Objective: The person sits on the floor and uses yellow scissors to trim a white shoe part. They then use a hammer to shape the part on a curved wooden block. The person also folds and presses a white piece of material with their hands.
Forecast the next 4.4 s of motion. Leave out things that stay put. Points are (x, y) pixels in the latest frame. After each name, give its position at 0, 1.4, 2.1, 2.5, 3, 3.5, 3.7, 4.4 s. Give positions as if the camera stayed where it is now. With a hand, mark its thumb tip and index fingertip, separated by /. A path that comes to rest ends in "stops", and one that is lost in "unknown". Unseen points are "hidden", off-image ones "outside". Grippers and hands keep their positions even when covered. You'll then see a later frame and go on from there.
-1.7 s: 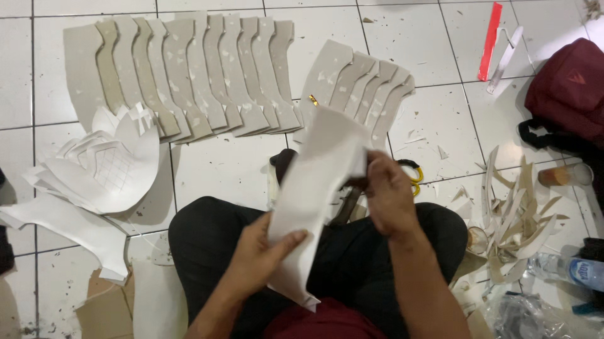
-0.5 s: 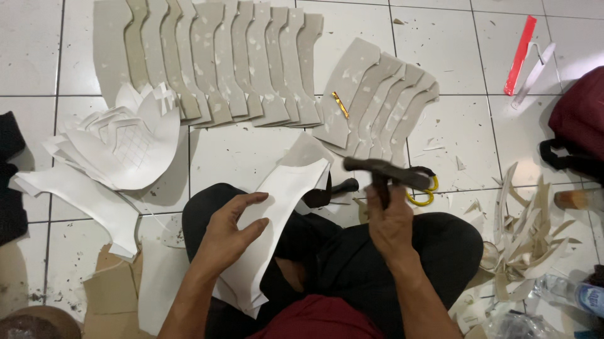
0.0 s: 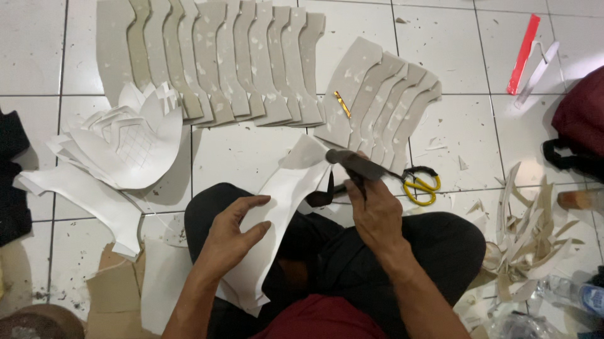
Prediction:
white shoe part with grey lining: (276, 215) (314, 174) (310, 162) (308, 139) (299, 136) (299, 134) (297, 132) (274, 149)
hammer: (360, 170) (354, 187) (350, 189) (337, 193) (355, 194) (355, 204) (348, 200) (375, 205)
left hand: (269, 227)/(267, 201) (305, 190)/(294, 175) (300, 176)/(294, 172) (301, 155)/(293, 152) (294, 147)/(284, 143) (290, 138)/(282, 133) (290, 138)/(281, 134) (271, 154)/(254, 133)
right hand: (346, 185)/(352, 174) (338, 192)/(345, 168) (333, 196)/(338, 174) (330, 206)/(339, 172) (341, 198)/(344, 183) (330, 215)/(334, 187) (340, 213)/(342, 189) (389, 179)/(380, 187)

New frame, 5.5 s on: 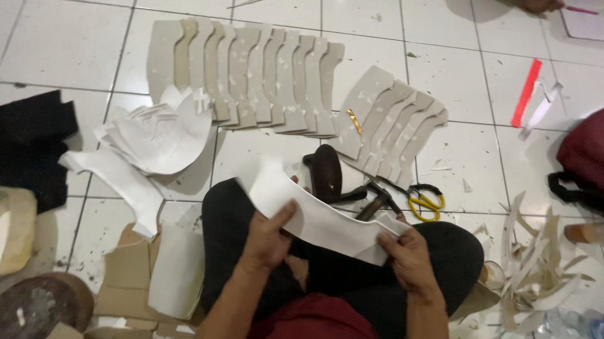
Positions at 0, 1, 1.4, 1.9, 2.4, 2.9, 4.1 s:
white shoe part with grey lining: (316, 221) (336, 262) (314, 215) (275, 168) (267, 153) (276, 141) (305, 150)
yellow-handled scissors: (415, 197) (415, 197) (415, 197) (411, 197) (470, 201) (398, 224) (347, 229)
left hand: (295, 207)/(293, 184) (320, 262)/(320, 246) (297, 232)/(290, 235) (276, 184)/(268, 166) (287, 183)/(262, 148) (301, 168)/(292, 158) (322, 179)/(318, 167)
right hand: (380, 235)/(382, 221) (410, 232)/(408, 220) (444, 199)/(444, 195) (415, 208)/(421, 197) (468, 213)/(478, 210) (404, 226)/(383, 225) (336, 231)/(327, 231)

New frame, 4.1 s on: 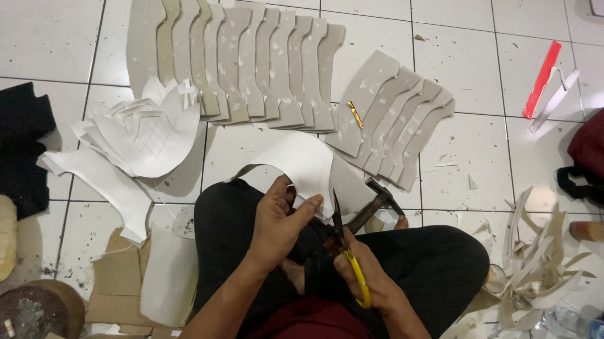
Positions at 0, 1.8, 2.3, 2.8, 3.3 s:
white shoe part with grey lining: (300, 165) (308, 199) (289, 200) (299, 207) (302, 225)
yellow-handled scissors: (345, 250) (369, 228) (336, 265) (346, 264) (348, 264)
left hand: (319, 198)/(315, 183) (325, 241)/(325, 215) (289, 184)/(288, 167) (300, 208)/(306, 195) (311, 220)/(320, 200)
right hand: (334, 254)/(324, 247) (382, 232)/(346, 221) (311, 273)/(310, 268) (343, 280)/(315, 246) (339, 268)/(332, 269)

